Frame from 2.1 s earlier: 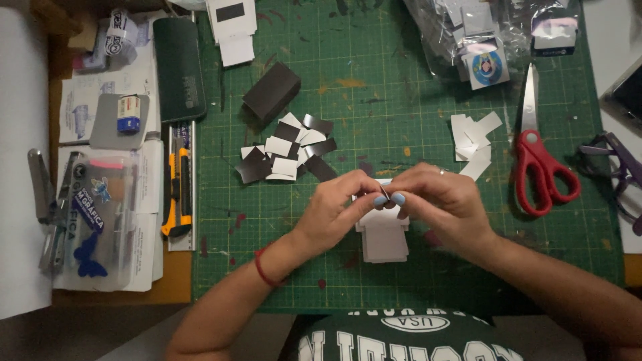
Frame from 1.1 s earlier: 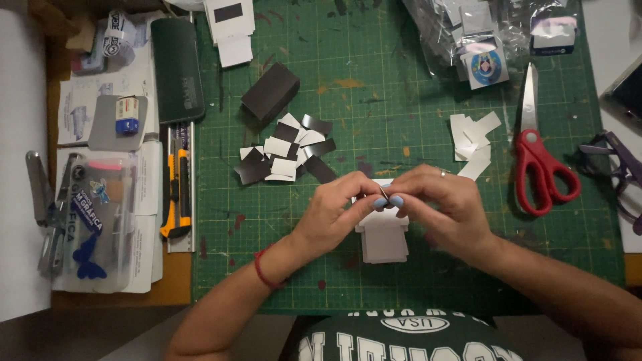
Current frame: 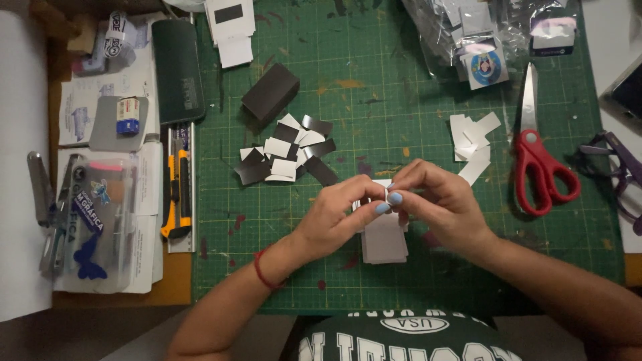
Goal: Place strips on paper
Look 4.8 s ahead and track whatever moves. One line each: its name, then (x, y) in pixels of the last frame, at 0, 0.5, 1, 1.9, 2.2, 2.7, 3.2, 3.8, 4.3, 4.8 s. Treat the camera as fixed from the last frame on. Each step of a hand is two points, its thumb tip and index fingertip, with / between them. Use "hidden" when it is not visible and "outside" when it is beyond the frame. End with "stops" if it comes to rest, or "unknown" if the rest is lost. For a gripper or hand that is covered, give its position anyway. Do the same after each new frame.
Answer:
black magnetic strip: (386, 197) (387, 195) (392, 187) (384, 181) (383, 197) (383, 199) (386, 197) (391, 208) (382, 204) (380, 203)
left hand: (384, 204)/(392, 199) (381, 201)/(389, 198) (377, 199)/(381, 197) (365, 188)/(371, 191) (365, 190)/(364, 198) (360, 193)/(362, 202) (363, 194)/(364, 196) (375, 274)/(366, 185) (374, 275)/(362, 184) (373, 269)/(356, 180)
right hand: (399, 198)/(390, 195) (398, 200)/(388, 193) (431, 155)/(424, 152) (409, 177)/(412, 177) (401, 200)/(401, 195) (400, 193)/(396, 168) (407, 196)/(410, 188) (411, 201)/(403, 197) (396, 196)/(394, 195) (394, 196)/(391, 193)

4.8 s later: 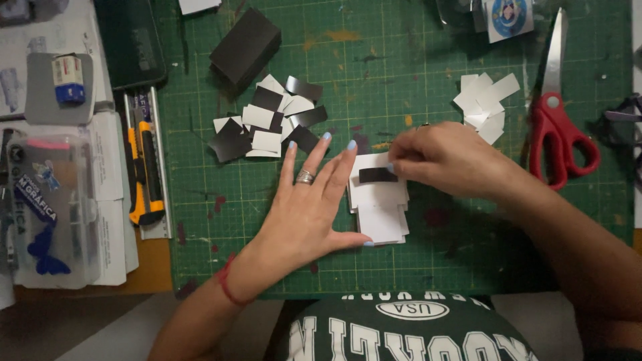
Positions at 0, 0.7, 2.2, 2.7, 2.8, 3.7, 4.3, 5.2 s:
black magnetic strip: (378, 174) (377, 177) (376, 178) (376, 178) (376, 178) (376, 177) (378, 175) (361, 145)
white paper card: (379, 199) (379, 199) (379, 199) (379, 199) (379, 199) (379, 200) (380, 199) (369, 177)
left hand: (370, 244)/(352, 151) (368, 249)/(354, 155) (370, 248)/(359, 157) (370, 248)/(362, 164) (369, 248)/(363, 167) (367, 251)/(368, 182) (370, 253)/(366, 182) (338, 173)/(341, 168)
right hand: (394, 167)/(390, 162) (392, 167)/(392, 168) (390, 167)/(393, 165) (389, 167)/(393, 168) (388, 167)/(393, 168) (381, 170)/(402, 163) (392, 168)/(420, 152) (407, 124)/(405, 133)

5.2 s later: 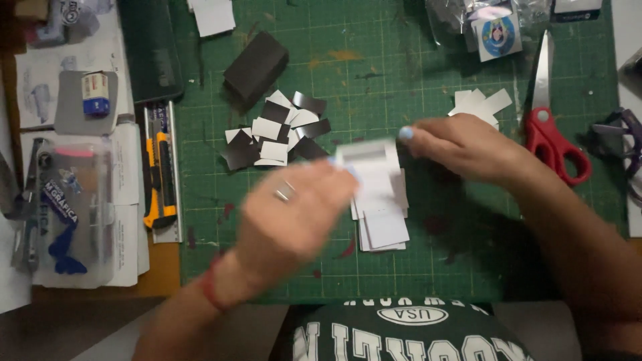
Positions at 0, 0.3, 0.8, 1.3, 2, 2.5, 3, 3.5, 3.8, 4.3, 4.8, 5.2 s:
black magnetic strip: (364, 154) (333, 115) (275, 43) outside stops
white paper card: (371, 183) outside outside outside stops
black magnetic strip: (274, 151) (274, 151) (274, 151) (274, 151) (274, 151) (275, 146) (321, 140) (381, 150) (393, 130) stops
left hand: (342, 181)/(345, 176) outside (213, 25)/(217, 19) (210, 21)/outside (266, 135)/(267, 116) (271, 156)/(271, 139) (312, 144)/(319, 140) (372, 157)/(374, 142) (381, 174)/(384, 125) (390, 191)/(384, 127) (396, 203)/(382, 131) (396, 205)/(382, 132)
right hand: (408, 136)/(407, 145) (409, 131)/(411, 154) (400, 137)/(409, 155) (463, 69)/(480, 56) (402, 147)/(408, 139) (398, 149)/(408, 143) (391, 144)/(395, 134) (394, 150)/(391, 145) (397, 141)/(398, 135) (402, 138)/(394, 125) (396, 139)/(391, 128) (394, 137)/(390, 131)

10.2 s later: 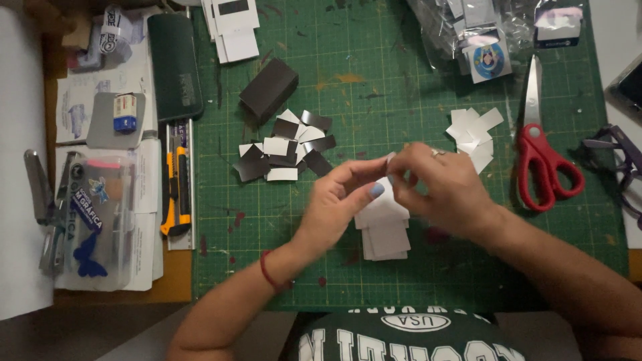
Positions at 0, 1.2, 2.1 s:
black magnetic strip: (389, 164) (372, 166) (390, 206)
left hand: (384, 192)/(385, 158) (354, 169)/(356, 180) (402, 268)/(383, 237)
right hand: (394, 179)/(389, 170) (401, 179)/(400, 151) (408, 197)/(407, 204)

